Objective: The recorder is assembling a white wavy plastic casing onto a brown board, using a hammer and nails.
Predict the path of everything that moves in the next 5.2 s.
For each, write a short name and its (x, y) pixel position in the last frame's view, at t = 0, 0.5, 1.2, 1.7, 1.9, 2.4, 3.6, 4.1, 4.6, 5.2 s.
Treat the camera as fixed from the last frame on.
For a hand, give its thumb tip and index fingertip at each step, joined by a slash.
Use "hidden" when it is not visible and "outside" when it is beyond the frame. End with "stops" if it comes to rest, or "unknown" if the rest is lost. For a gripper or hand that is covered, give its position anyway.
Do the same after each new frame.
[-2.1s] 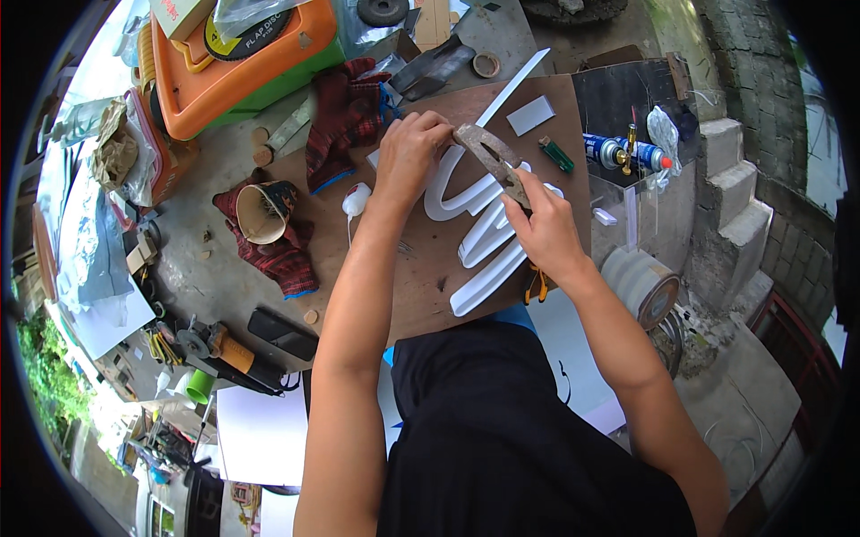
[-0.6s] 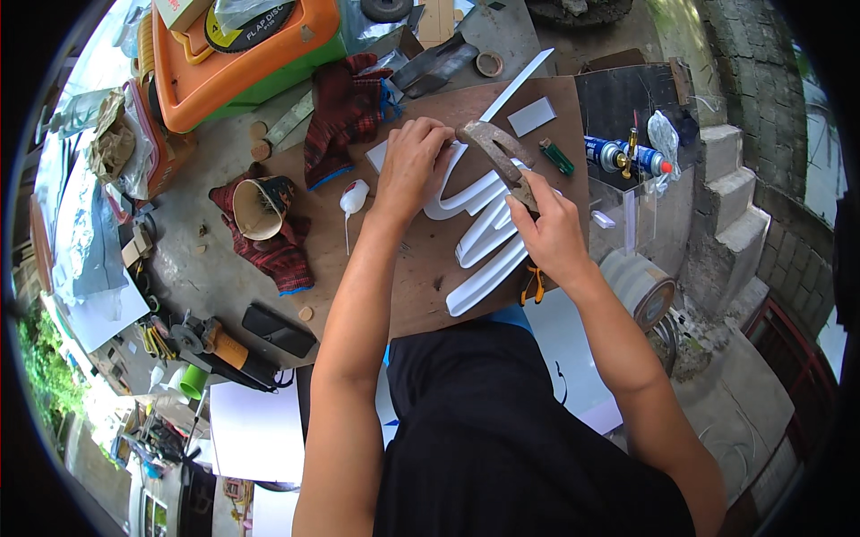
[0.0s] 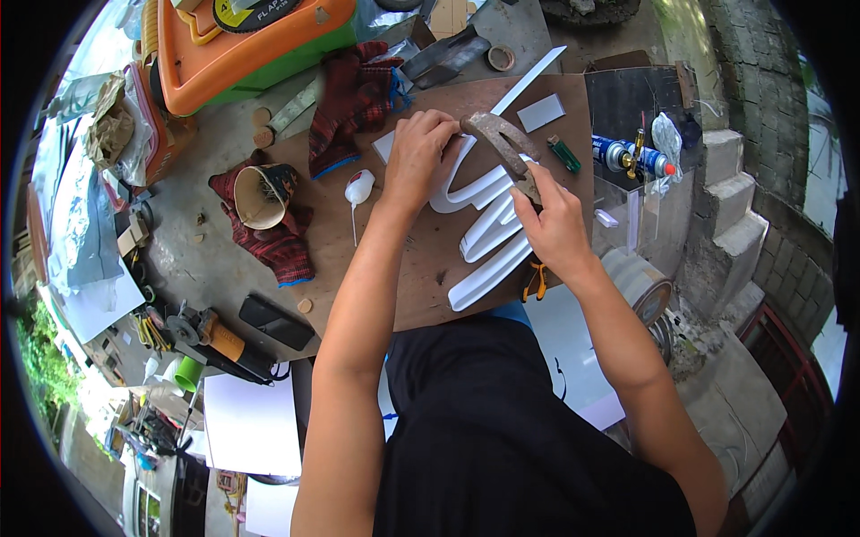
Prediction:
rusty claw hammer: (507, 148) (510, 149) (504, 161) (515, 153) (561, 150) (554, 181) (502, 152) (502, 148) (548, 151) (557, 182)
right hand: (515, 193)/(524, 166) (515, 194)/(524, 168) (511, 203)/(518, 175) (520, 200)/(529, 176) (547, 201)/(559, 175) (543, 224)/(558, 198) (510, 193)/(519, 167) (512, 192)/(521, 167) (541, 196)/(552, 171) (549, 227)/(560, 199)

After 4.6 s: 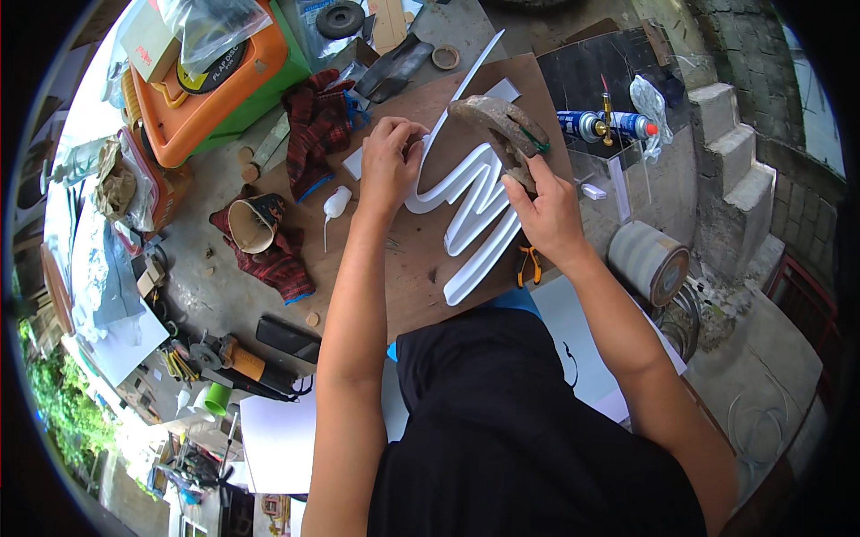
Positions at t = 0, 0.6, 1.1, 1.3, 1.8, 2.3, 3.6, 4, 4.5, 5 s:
rusty claw hammer: (505, 134) (522, 163) (527, 174) (536, 178) (509, 202) (518, 199) (464, 157) (467, 143) (454, 160) (449, 163)
small steel nail: hidden hidden hidden hidden (382, 230) (379, 238) (416, 147) (419, 145) hidden hidden
left hand: (420, 147)/(424, 135) (416, 146)/(415, 132) (408, 151)/(408, 133) (395, 209)/(394, 192) (374, 231)/(373, 220) (374, 239)/(370, 232) (414, 153)/(412, 147) stops
right hand: (507, 180)/(515, 154) (522, 208)/(530, 179) (526, 218)/(534, 196) (531, 223)/(539, 206) (514, 244)/(520, 222) (520, 241)/(527, 227) (480, 198)/(485, 171) (482, 187)/(486, 162) (472, 198)/(476, 170) (472, 198)/(475, 170)

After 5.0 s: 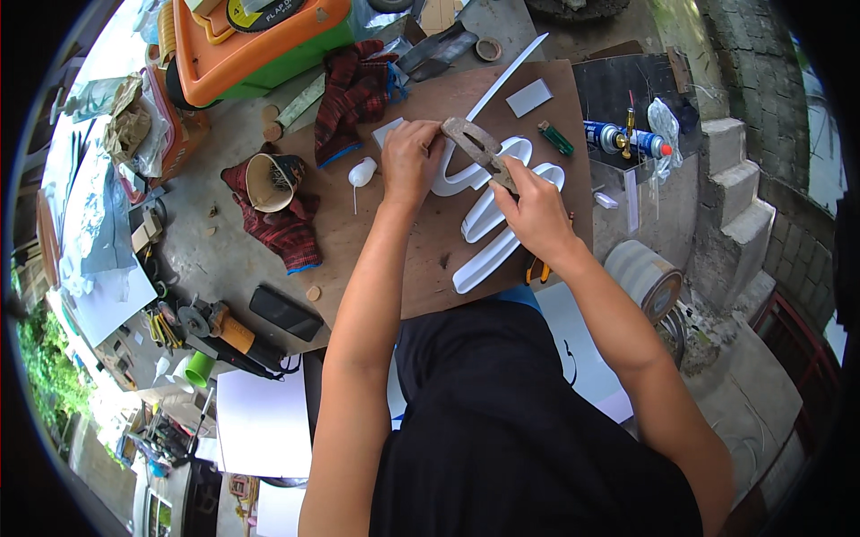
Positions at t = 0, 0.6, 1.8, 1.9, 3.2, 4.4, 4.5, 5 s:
rusty claw hammer: (480, 149) (537, 155) (527, 176) (526, 176) (509, 163) (477, 170) (471, 168) (531, 166)
small steel nail: hidden hidden (384, 213) (384, 214) (431, 147) hidden hidden hidden
left hand: (445, 137)/(444, 130) (402, 212)/(402, 195) (384, 227)/(380, 218) (383, 228)/(378, 219) (429, 150)/(428, 145) (435, 155)/(432, 144) (436, 155)/(433, 144) (391, 214)/(392, 199)
right hand: (498, 187)/(504, 160) (538, 202)/(547, 173) (532, 219)/(538, 194) (532, 220)/(538, 194) (516, 206)/(522, 180) (492, 203)/(497, 176) (491, 201)/(497, 175) (535, 210)/(541, 187)

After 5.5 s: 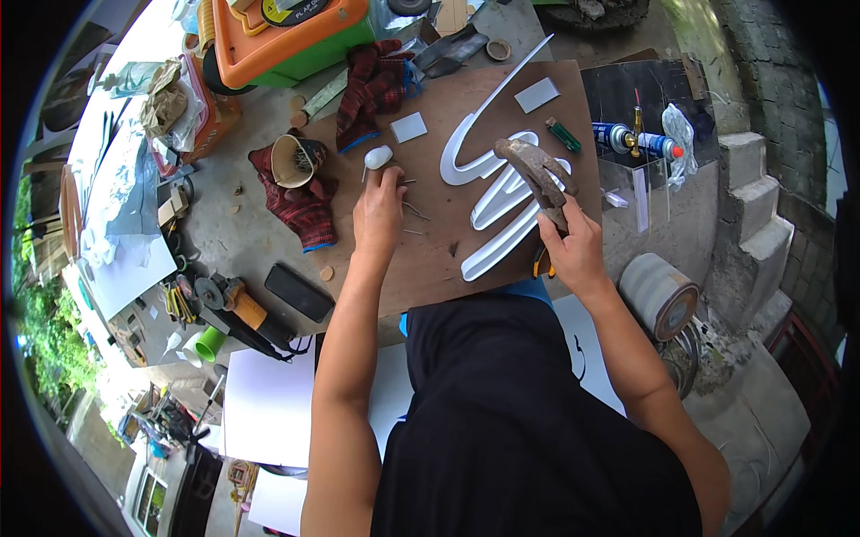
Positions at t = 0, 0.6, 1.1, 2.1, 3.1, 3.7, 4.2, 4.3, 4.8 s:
rusty claw hammer: (536, 173) (527, 175) (500, 169) (472, 174) (531, 184) (518, 184) (481, 183) (477, 184) (469, 184)
small steel nail: (408, 181) (433, 157) (439, 155) hidden hidden hidden hidden hidden hidden
small steel nail: (411, 207) hidden hidden hidden (404, 204) (434, 167) (439, 168) (437, 166) hidden
left hand: (403, 187)/(397, 179) (426, 169)/(424, 157) (437, 163)/(435, 156) (439, 161)/(437, 150) (403, 203)/(401, 195) (431, 169)/(428, 167) (438, 169)/(435, 163) stops
right hand: (540, 216)/(548, 192) (533, 214)/(541, 193) (513, 209)/(519, 184) (491, 206)/(496, 180) (532, 228)/(543, 203) (523, 225)/(531, 201) (497, 221)/(503, 194) (494, 221)/(498, 195) (485, 219)/(491, 193)

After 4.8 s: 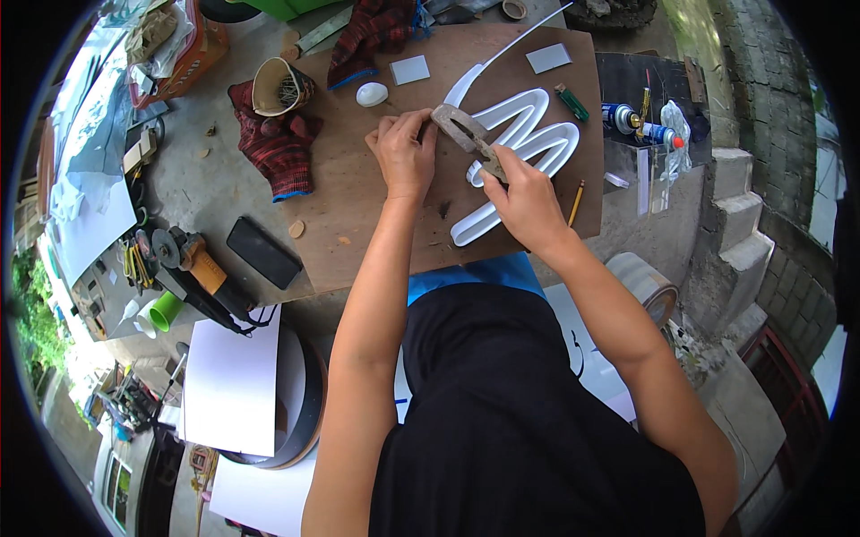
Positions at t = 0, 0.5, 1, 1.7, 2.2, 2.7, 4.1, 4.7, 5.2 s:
rusty claw hammer: (470, 138) (547, 140) (549, 162) (552, 159) (545, 157) (556, 161) (557, 162) (554, 165) (512, 175)
small steel nail: (408, 173) (408, 173) (410, 173) (469, 137) (467, 139) (470, 142) (466, 144) (463, 141) hidden
left hand: (435, 126)/(432, 116) (375, 167)/(383, 146) (406, 175)/(407, 167) (461, 142)/(461, 136) (460, 148)/(461, 142) (462, 152)/(466, 143) (460, 154)/(459, 150) (453, 146)/(452, 142) (461, 146)/(460, 141)
right hand: (485, 177)/(494, 151) (545, 186)/(556, 161) (547, 204)/(555, 181) (549, 199)/(557, 178) (544, 199)/(552, 179) (552, 198)/(559, 182) (553, 203)/(560, 184) (551, 205)/(558, 188) (526, 208)/(534, 183)

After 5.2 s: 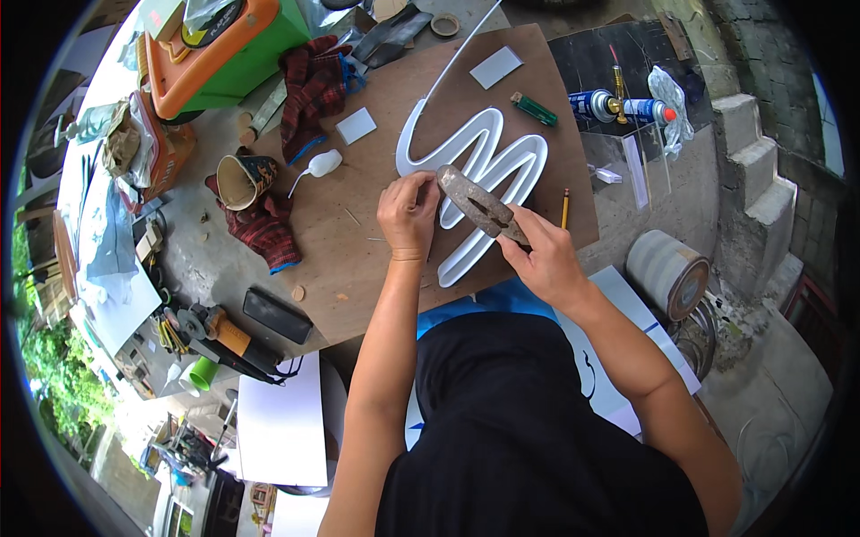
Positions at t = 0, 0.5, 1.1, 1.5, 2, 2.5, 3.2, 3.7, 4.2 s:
rusty claw hammer: (481, 205) (469, 204) (524, 188) (520, 188) (522, 187) (504, 190) (465, 209) (458, 210) (526, 190)
small steel nail: (376, 240) (376, 240) (380, 240) (382, 240) (412, 194) (422, 184) (420, 184) hidden hidden
left hand: (432, 182)/(428, 178) (435, 183)/(431, 173) (421, 209)/(409, 196) (379, 244)/(372, 233) (409, 199)/(409, 192) (421, 191)/(417, 186) (422, 189)/(420, 182) (425, 189)/(422, 180) (365, 215)/(347, 214)
right hand: (502, 237)/(507, 208) (492, 233)/(494, 201) (525, 237)/(528, 204) (524, 233)/(530, 201) (525, 231)/(531, 202) (513, 233)/(519, 217) (489, 240)/(491, 206) (486, 234)/(482, 205) (528, 238)/(536, 204)

